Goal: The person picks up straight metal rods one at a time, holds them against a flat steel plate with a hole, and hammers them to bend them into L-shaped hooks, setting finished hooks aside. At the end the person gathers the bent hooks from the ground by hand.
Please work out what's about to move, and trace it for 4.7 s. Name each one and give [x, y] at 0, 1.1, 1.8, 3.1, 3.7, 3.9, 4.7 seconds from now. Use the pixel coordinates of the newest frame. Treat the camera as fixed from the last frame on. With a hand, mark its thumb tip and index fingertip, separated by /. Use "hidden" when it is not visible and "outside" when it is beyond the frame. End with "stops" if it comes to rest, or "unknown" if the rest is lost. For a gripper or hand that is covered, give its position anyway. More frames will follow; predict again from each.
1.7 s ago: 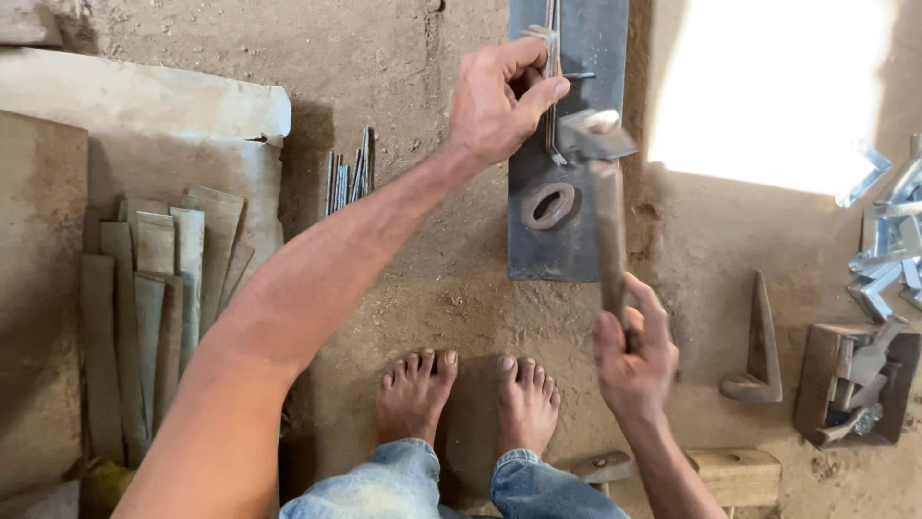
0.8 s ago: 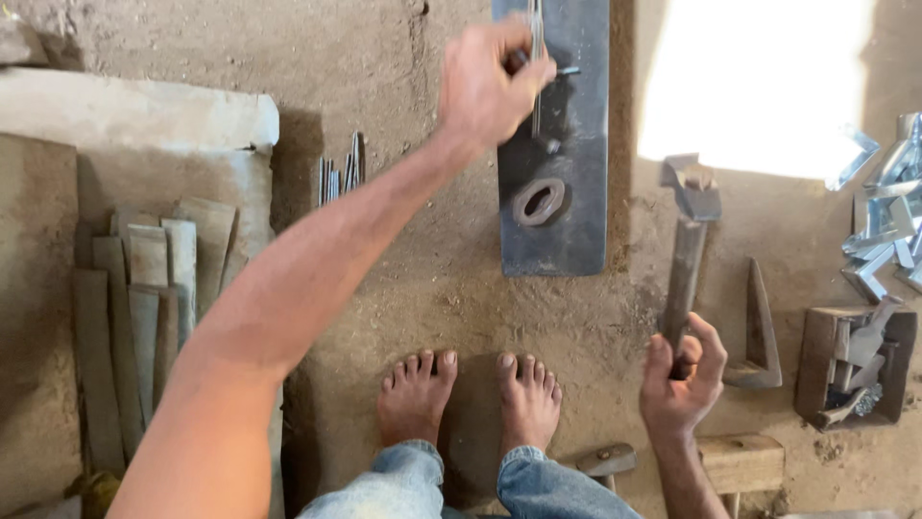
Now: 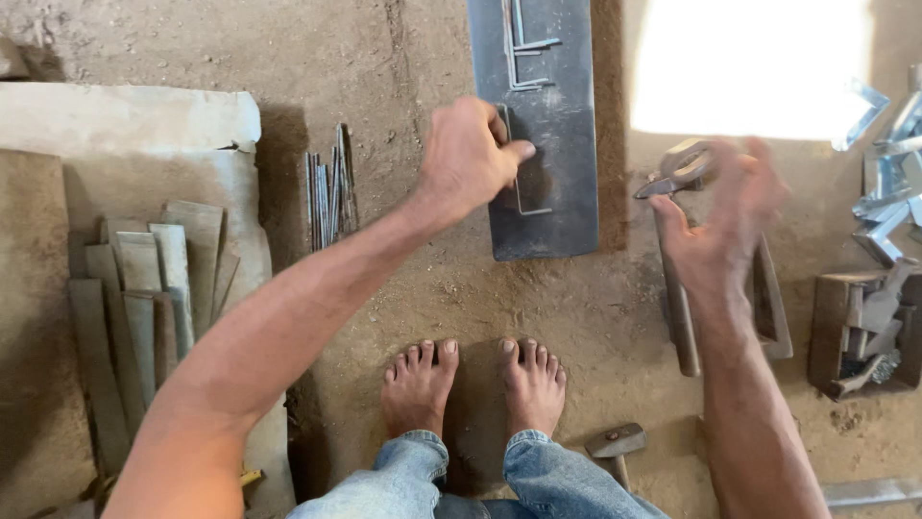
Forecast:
wooden-handled cross-peen hammer: [674, 259] [655, 275] [640, 260] [600, 332] [602, 313] [607, 316] [622, 256]
oval metal ring: [689, 160] [793, 36] stops
thin metal rod with bent ends: [516, 170] [539, 186] [539, 190] [489, 275] hidden hidden hidden
left hand: [528, 147]/[507, 152] [519, 135]/[501, 140] [522, 131]/[500, 134] [473, 264]/[483, 271] [518, 71]/[518, 78] [538, 48]/[543, 41] [510, 132]/[506, 134]
right hand: [662, 202]/[714, 156] [622, 333]/[623, 336] [632, 360]/[629, 378] [516, 269]/[507, 237] [585, 326]/[621, 296] [590, 338]/[615, 327] [618, 329]/[617, 343]

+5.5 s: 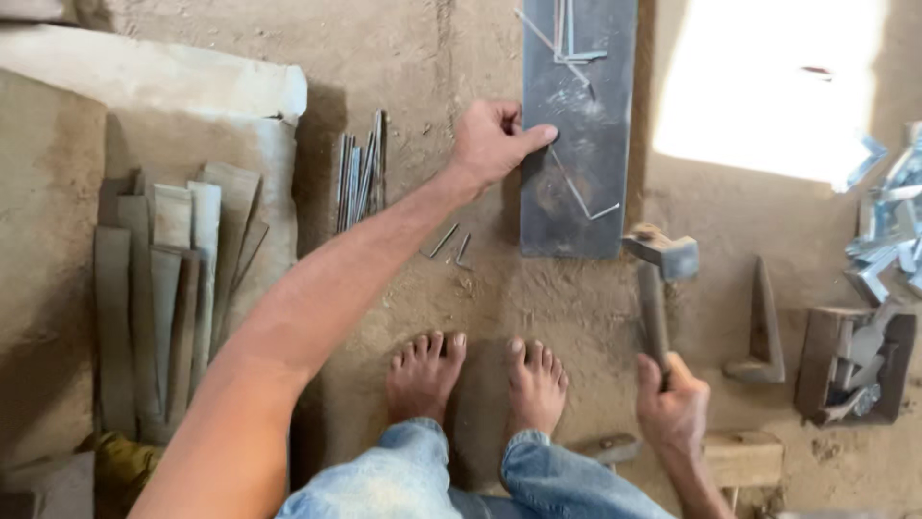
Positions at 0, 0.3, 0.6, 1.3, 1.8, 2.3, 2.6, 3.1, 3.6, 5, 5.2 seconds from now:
wooden-handled cross-peen hammer: [651, 296] [676, 271] [690, 277] [690, 277] [690, 277] [675, 272] [710, 271] [619, 247] [608, 246] [712, 293] [712, 293]
thin metal rod with bent ends: [569, 179] [550, 182] [589, 271] [587, 238] hidden hidden hidden hidden hidden hidden hidden
thin metal rod with bent ends: [555, 48] [555, 48] [555, 48] [555, 48] [555, 48] [585, 80] [591, 209] [572, 175] [568, 173] [589, 224] hidden
left hand: [554, 134]/[527, 144] [523, 135]/[517, 153] [552, 234]/[551, 246] [583, 252]/[587, 245] [483, 179]/[493, 153] [567, 70]/[581, 65] [586, 194]/[593, 184] [563, 132]/[551, 126] [563, 136]/[550, 130] [570, 213]/[581, 196] [481, 210]/[487, 192]
right hand: [644, 359]/[645, 366] [670, 320]/[704, 310] [596, 290]/[585, 256] [602, 240]/[596, 216] [533, 299]/[539, 255] [669, 326]/[695, 321] [680, 341]/[671, 345] [627, 312]/[624, 327] [660, 320]/[657, 336] [610, 220]/[591, 205] [553, 248]/[544, 217]

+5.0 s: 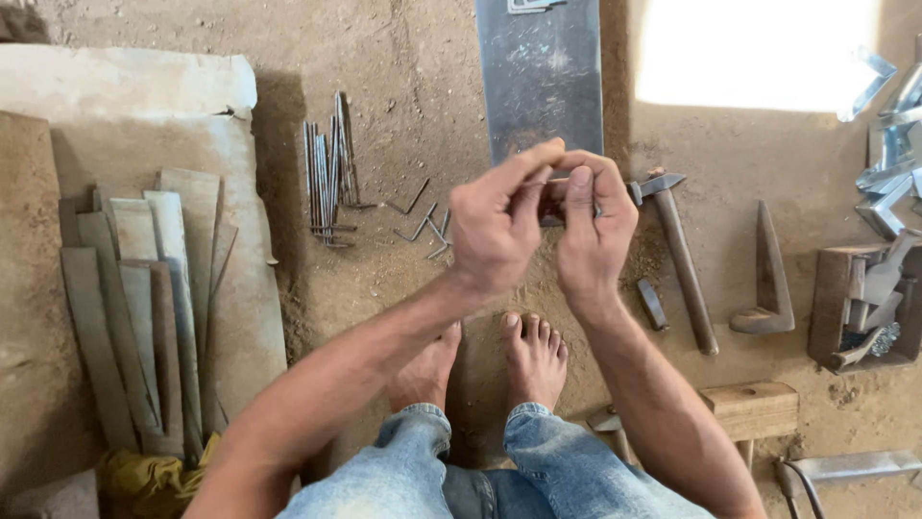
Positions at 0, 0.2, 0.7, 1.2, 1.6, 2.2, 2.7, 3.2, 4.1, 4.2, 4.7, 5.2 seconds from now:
wooden-handled cross-peen hammer: [678, 248] [678, 248] [678, 248] [670, 218] [729, 204] [642, 232] [640, 239] [667, 239] [685, 248] [686, 249] [692, 252] [688, 228]
bundle of bent metal rods: [526, 6] [525, 1] outside outside hidden hidden hidden hidden hidden hidden hidden hidden
thin metal rod with bent ends: hidden hidden hidden hidden [539, 92] [528, 129] [541, 71] [574, 121] [547, 150] [548, 152] [542, 154] [555, 189]
thin metal rod with bent ends: hidden hidden hidden hidden [582, 81] [608, 16] stops
left hand: [533, 168]/[543, 148] [447, 178]/[453, 158] outside outside [563, 165]/[561, 155] [516, 44]/[517, 44] [535, 55]/[539, 59] [530, 81]/[548, 81] [531, 98]/[521, 91] [532, 96]/[523, 92] [516, 99]/[503, 109] [507, 173]/[520, 183]
right hand: [581, 171]/[560, 158] [521, 209]/[510, 176] [660, 215]/[688, 191] [672, 268]/[696, 258] [688, 282]/[686, 272] [632, 298]/[624, 293] [629, 304]/[618, 299] [652, 313]/[644, 305] [728, 323]/[703, 322] [711, 315]/[691, 316] [672, 289]/[687, 301] [591, 207]/[571, 181]

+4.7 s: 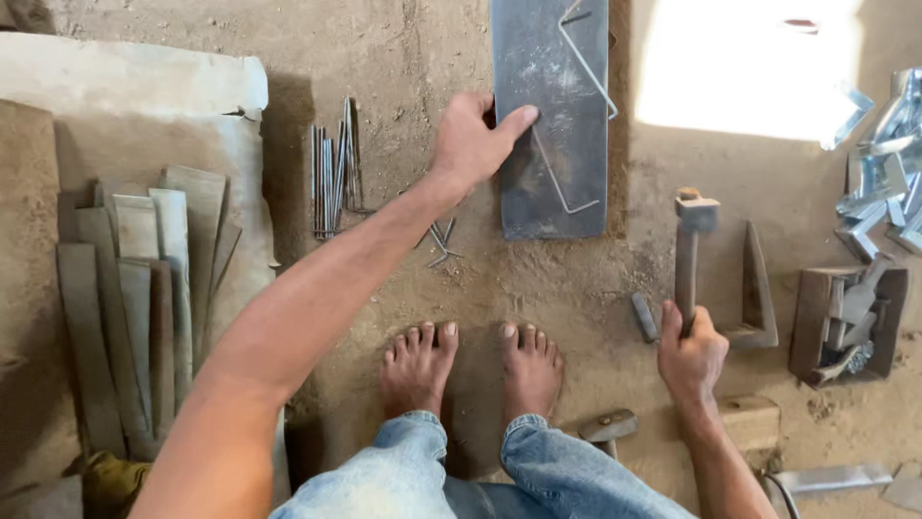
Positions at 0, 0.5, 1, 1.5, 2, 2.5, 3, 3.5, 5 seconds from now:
wooden-handled cross-peen hammer: [687, 267] [691, 243] [691, 243] [691, 243] [680, 239] [653, 229] [680, 246] [702, 260] [671, 255]
thin metal rod with bent ends: [549, 167] [567, 202] [542, 257] hidden hidden hidden hidden hidden hidden
thin metal rod with bent ends: [588, 66] [588, 66] [588, 66] [588, 66] [643, 116] [549, 139] [546, 147] [546, 144] [594, 221]
left hand: [526, 113]/[511, 122] [522, 184]/[532, 194] [537, 221]/[541, 232] [495, 140]/[510, 120] [602, 75]/[598, 73] [537, 77]/[503, 36] [538, 93]/[532, 85] [537, 93]/[526, 92] [581, 224]/[578, 213]
right hand: [666, 302]/[680, 314] [600, 220]/[580, 194] [549, 221]/[554, 200] [565, 269]/[585, 229] [678, 288]/[702, 282] [641, 300]/[626, 308] [748, 297]/[726, 315] [671, 312]/[674, 327] [588, 223]/[576, 217]

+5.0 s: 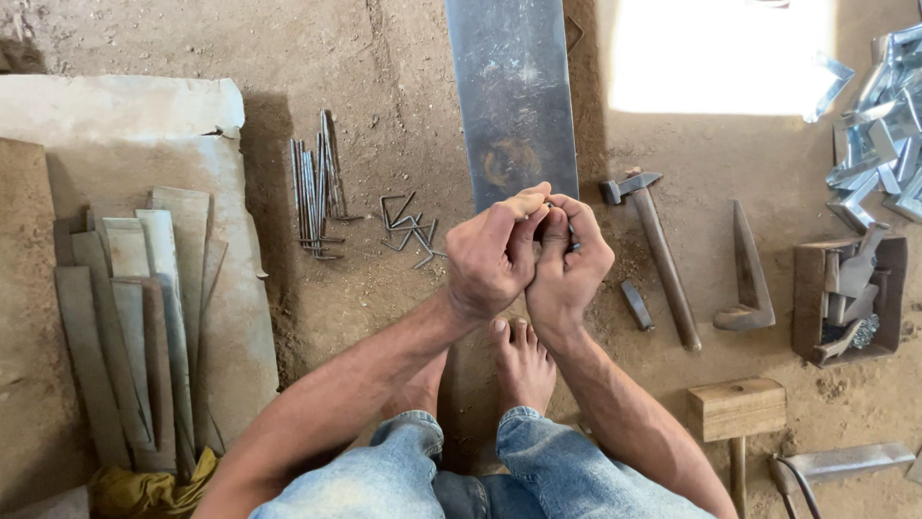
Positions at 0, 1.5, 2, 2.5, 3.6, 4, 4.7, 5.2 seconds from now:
wooden-handled cross-peen hammer: [657, 248] [657, 248] [657, 248] [657, 248] [683, 239] [657, 188] [676, 240] [664, 235]
thin metal rod with bent ends: [575, 35] [575, 35] [575, 35] [617, 81] [526, 135] [529, 138] [522, 135] [533, 209]
left hand: [541, 208]/[536, 198] [451, 165]/[461, 193] [426, 193]/[413, 181] [408, 146]/[409, 129] [506, 87]/[498, 83] [508, 87]/[500, 82] [491, 87]/[481, 101] [488, 204]/[497, 199]
right hand: [556, 209]/[545, 204] [489, 277]/[476, 274] [597, 80]/[593, 81] [628, 49]/[627, 47] [661, 320]/[666, 328] [635, 279]/[638, 287] [665, 305]/[698, 292] [545, 223]/[518, 206]

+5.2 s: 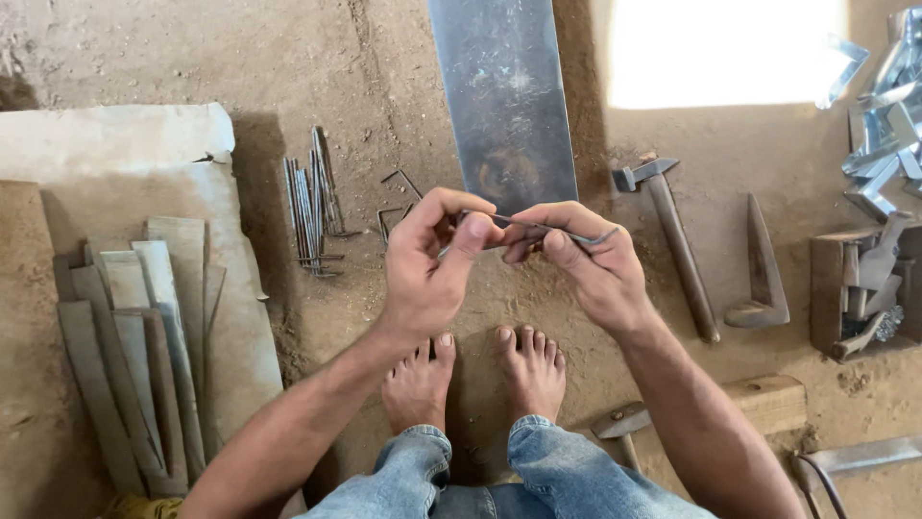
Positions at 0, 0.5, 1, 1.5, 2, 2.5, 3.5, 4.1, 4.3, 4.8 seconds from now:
thin metal rod with bent ends: [530, 226] [545, 240] [510, 239] hidden hidden hidden hidden hidden hidden hidden
bunch of small L-shaped hooks: [395, 211] [395, 211] [395, 211] [395, 211] [379, 238] [408, 280] [370, 323] [371, 334] [364, 335] [373, 335]
left hand: [483, 223]/[493, 216] [519, 241]/[523, 230] [502, 257]/[513, 256] [436, 294]/[427, 266] [416, 303]/[415, 292] [405, 292]/[410, 282] [384, 286]/[415, 289] [396, 296]/[424, 279] [395, 287]/[430, 278] [382, 289]/[418, 282]
right hand: [545, 239]/[516, 222] [557, 237]/[544, 220] [529, 249]/[522, 235] [476, 327]/[477, 273] [400, 266]/[384, 184] [477, 298]/[428, 259] [443, 316]/[431, 266] [468, 289]/[467, 274] [447, 323]/[440, 299] [488, 305]/[489, 295]

